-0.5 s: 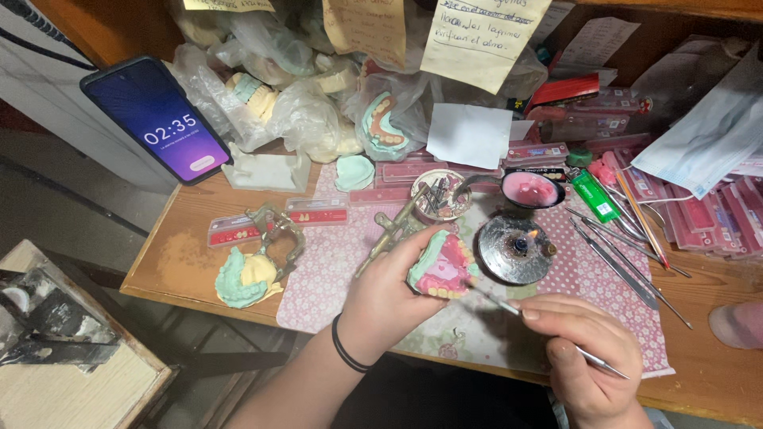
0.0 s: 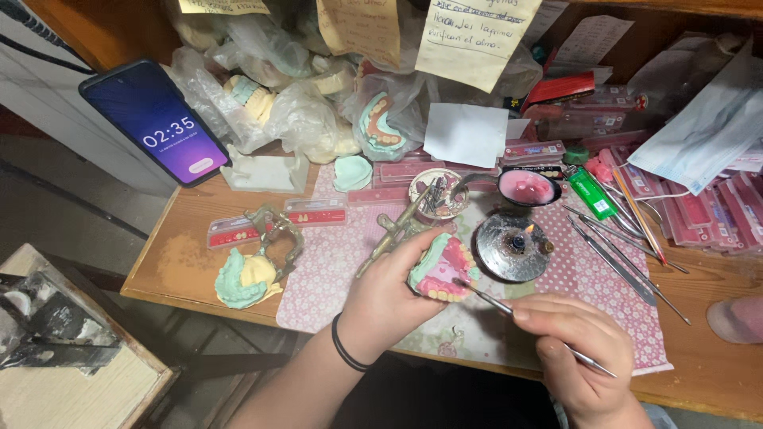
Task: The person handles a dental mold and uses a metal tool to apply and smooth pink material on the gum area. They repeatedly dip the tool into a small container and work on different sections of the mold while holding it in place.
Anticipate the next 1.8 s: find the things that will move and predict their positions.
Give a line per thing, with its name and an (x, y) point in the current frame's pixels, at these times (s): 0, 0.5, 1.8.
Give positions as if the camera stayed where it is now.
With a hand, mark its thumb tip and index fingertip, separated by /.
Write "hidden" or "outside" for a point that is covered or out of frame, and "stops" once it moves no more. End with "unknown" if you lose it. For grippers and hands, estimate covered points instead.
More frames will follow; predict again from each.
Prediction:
metal wax spatula tool: (534, 327) (541, 327) (594, 274)
left hand: (461, 296)/(446, 231) (448, 296)/(447, 230) (460, 283)/(449, 210)
right hand: (547, 343)/(520, 318) (545, 341)/(518, 316) (606, 266)/(582, 262)

